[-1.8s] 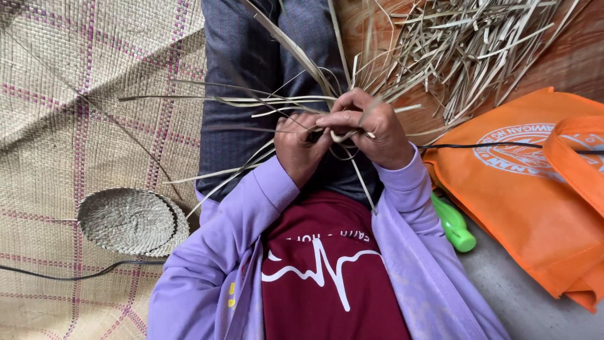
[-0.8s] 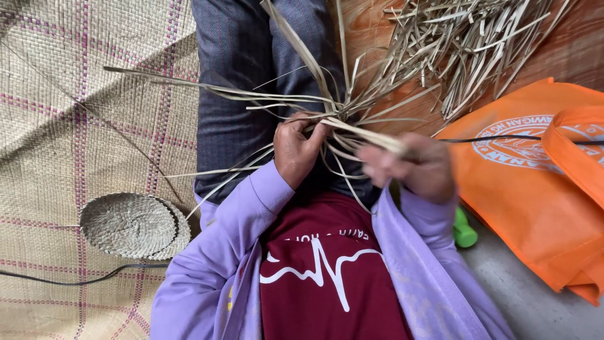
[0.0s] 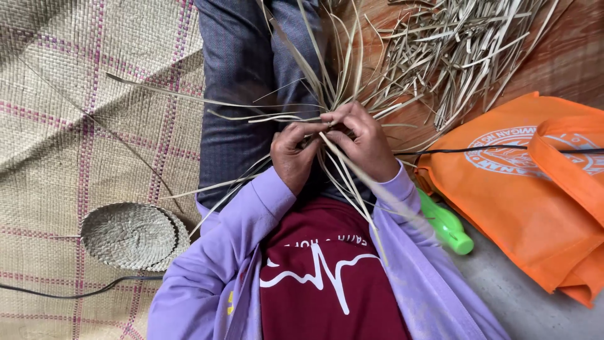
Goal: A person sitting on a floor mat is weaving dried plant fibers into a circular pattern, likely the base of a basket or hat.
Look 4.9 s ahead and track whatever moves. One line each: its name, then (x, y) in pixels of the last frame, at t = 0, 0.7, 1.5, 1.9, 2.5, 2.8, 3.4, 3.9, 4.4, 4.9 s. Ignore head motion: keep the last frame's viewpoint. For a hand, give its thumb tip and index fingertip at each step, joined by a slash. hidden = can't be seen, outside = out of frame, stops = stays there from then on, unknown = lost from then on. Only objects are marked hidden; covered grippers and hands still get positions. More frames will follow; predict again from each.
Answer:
small weaving with radiating fiber strips: (326, 121) (331, 120) (313, 126) (315, 129) (320, 135) (321, 133) (320, 139) stops
left hand: (326, 134)/(324, 127) (317, 123)/(315, 125) (301, 140)/(294, 146) (302, 134)/(292, 130) (306, 139)/(303, 141) (310, 134)/(308, 141) (313, 142)/(313, 143) (316, 147)/(317, 145) stops
right hand: (324, 132)/(325, 120) (417, 153)/(423, 140) (308, 143)/(310, 121) (309, 147)/(308, 125) (334, 136)/(333, 122) (328, 139)/(330, 128) (322, 145)/(319, 144) (323, 147)/(318, 148) (331, 143)/(324, 142) (321, 141)/(329, 138)

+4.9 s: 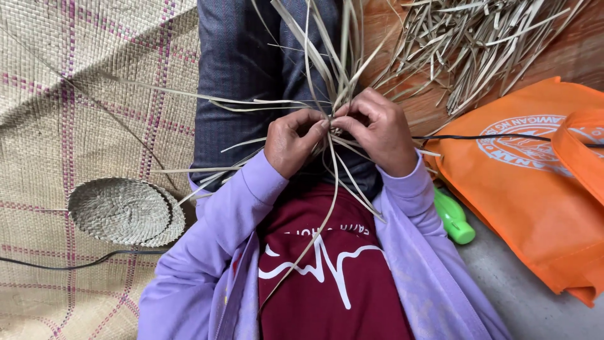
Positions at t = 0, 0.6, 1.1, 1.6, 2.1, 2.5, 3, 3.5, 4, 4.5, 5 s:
left hand: (327, 126)/(330, 121) (330, 127)/(331, 127) (334, 129)/(328, 131) (327, 123)/(328, 132) (333, 129)/(334, 123) (327, 127)/(326, 128) (338, 130)/(332, 124) (335, 129)/(334, 120) (335, 128)/(328, 114) (317, 134)/(308, 122) (316, 106)/(297, 111)
right hand: (332, 120)/(341, 118) (344, 138)/(336, 138) (334, 115)/(344, 117) (332, 145)/(340, 132) (335, 124)/(342, 112) (332, 134)/(344, 129) (332, 141)/(348, 98) (331, 136)/(340, 123) (369, 167)/(375, 165) (342, 126)/(334, 108) (337, 125)/(329, 117)

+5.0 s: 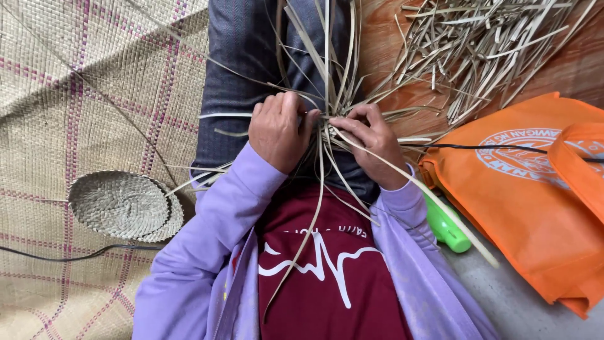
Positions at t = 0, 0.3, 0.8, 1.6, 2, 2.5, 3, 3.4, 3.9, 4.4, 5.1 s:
small weaving with radiating fiber strips: (329, 126) (327, 130) (333, 128) (333, 128) (333, 128) (336, 129) (338, 131) (338, 131) (340, 130) (338, 130) (341, 89)
left hand: (318, 108)/(300, 112) (317, 123)/(303, 123) (324, 128)/(323, 125) (321, 129)/(324, 129) (319, 133)/(323, 128) (323, 133)/(324, 131) (326, 134)/(329, 129) (327, 134)/(329, 134) (330, 137)/(333, 134) (327, 136)/(329, 133) (324, 90)/(322, 94)
right hand: (339, 128)/(332, 119) (336, 132)/(332, 122) (331, 137)/(329, 133) (336, 145)/(327, 140) (335, 142)/(327, 137) (335, 142)/(327, 142) (329, 119)/(344, 120) (341, 152)/(335, 145) (342, 121)/(338, 124) (342, 131)/(347, 130) (337, 155)/(338, 151)

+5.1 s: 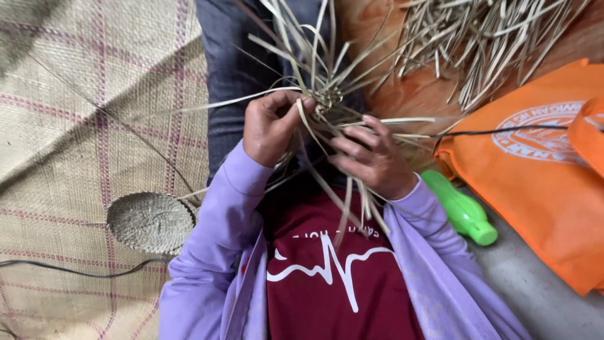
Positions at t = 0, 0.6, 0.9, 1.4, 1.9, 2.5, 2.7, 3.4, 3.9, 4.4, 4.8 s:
small weaving with radiating fiber strips: (325, 100) (326, 121) (324, 125) (317, 131) (322, 128) (318, 130) (314, 131) (321, 125) stops
long single dried fiber strip: (119, 125) (119, 125) (119, 125) (119, 125) (119, 125) (119, 125) (119, 125) (110, 120) (193, 177) (375, 161) (330, 161)
left hand: (311, 103)/(310, 106) (314, 130)/(307, 129) (317, 130)/(312, 129) (292, 115)/(302, 128) (319, 138)/(315, 138) (315, 135)/(312, 130) (293, 149)/(296, 134) (167, 156)/(162, 165) (110, 173)/(106, 170) (247, 179)/(261, 166) (298, 219)/(301, 222)
right hand: (333, 162)/(334, 159) (453, 141)/(457, 141) (325, 132)/(328, 128) (324, 135)/(327, 130) (327, 136)/(325, 131) (324, 141)/(326, 123) (331, 138)/(331, 123) (374, 119)/(376, 114) (319, 183)/(315, 181) (382, 148)/(373, 134) (340, 139)/(333, 140)

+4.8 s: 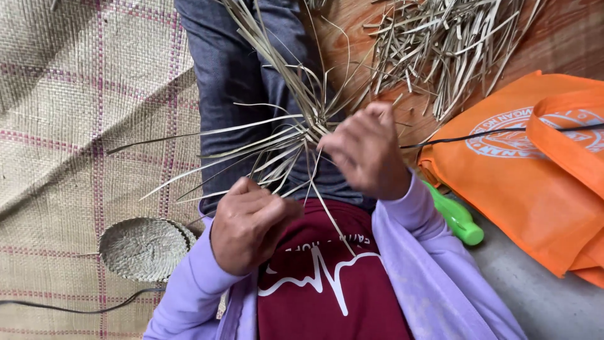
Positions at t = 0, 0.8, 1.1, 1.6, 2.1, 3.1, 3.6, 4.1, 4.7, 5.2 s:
small weaving with radiating fiber strips: (314, 130) (314, 130) (314, 130) (314, 130) (314, 130) (306, 136) (305, 139) (297, 150) (302, 144) (299, 145)
long single dried fiber strip: (323, 151) (261, 168) (313, 132) (298, 97) (318, 116) (327, 95) (325, 100) (388, 117) hidden hidden
left hand: (296, 214)/(299, 219) (9, 299)/(8, 316) (312, 213)/(315, 197) (341, 231)/(339, 228) (302, 132)/(305, 120) (295, 135)/(293, 135) (299, 145)/(296, 146) (281, 156)/(280, 156) (296, 151)/(293, 152) (294, 156)/(290, 155)
right hand: (331, 142)/(325, 144) (465, 61)/(454, 61) (328, 222)/(296, 188) (345, 147)/(333, 135) (329, 115)/(328, 112) (311, 128)/(316, 127) (318, 129)/(324, 129) (510, 51)/(511, 58) (330, 147)/(317, 141) (305, 154)/(297, 153)

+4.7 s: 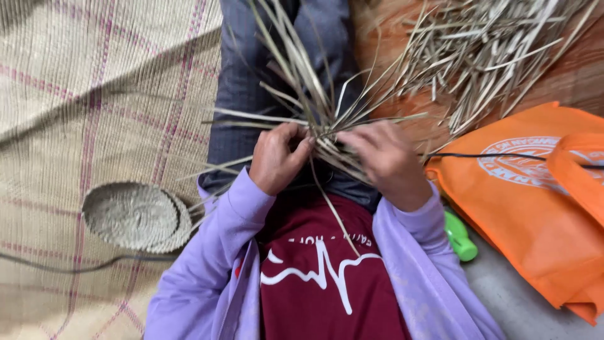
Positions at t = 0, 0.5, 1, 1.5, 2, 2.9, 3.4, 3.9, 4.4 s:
left hand: (311, 142)/(307, 142) (308, 147)/(303, 146) (305, 149)/(304, 146) (306, 142)/(303, 143) (195, 169)/(200, 162) (305, 142)/(307, 140) (312, 145)/(311, 145) (313, 144)/(314, 141) (311, 142)/(313, 140)
right hand: (353, 144)/(341, 137) (323, 147)/(316, 146) (310, 138)/(319, 140) (315, 151)/(311, 146) (316, 149)/(309, 143) (314, 157)/(307, 153) (314, 134)/(313, 132) (313, 137)/(314, 135) (325, 150)/(319, 149)

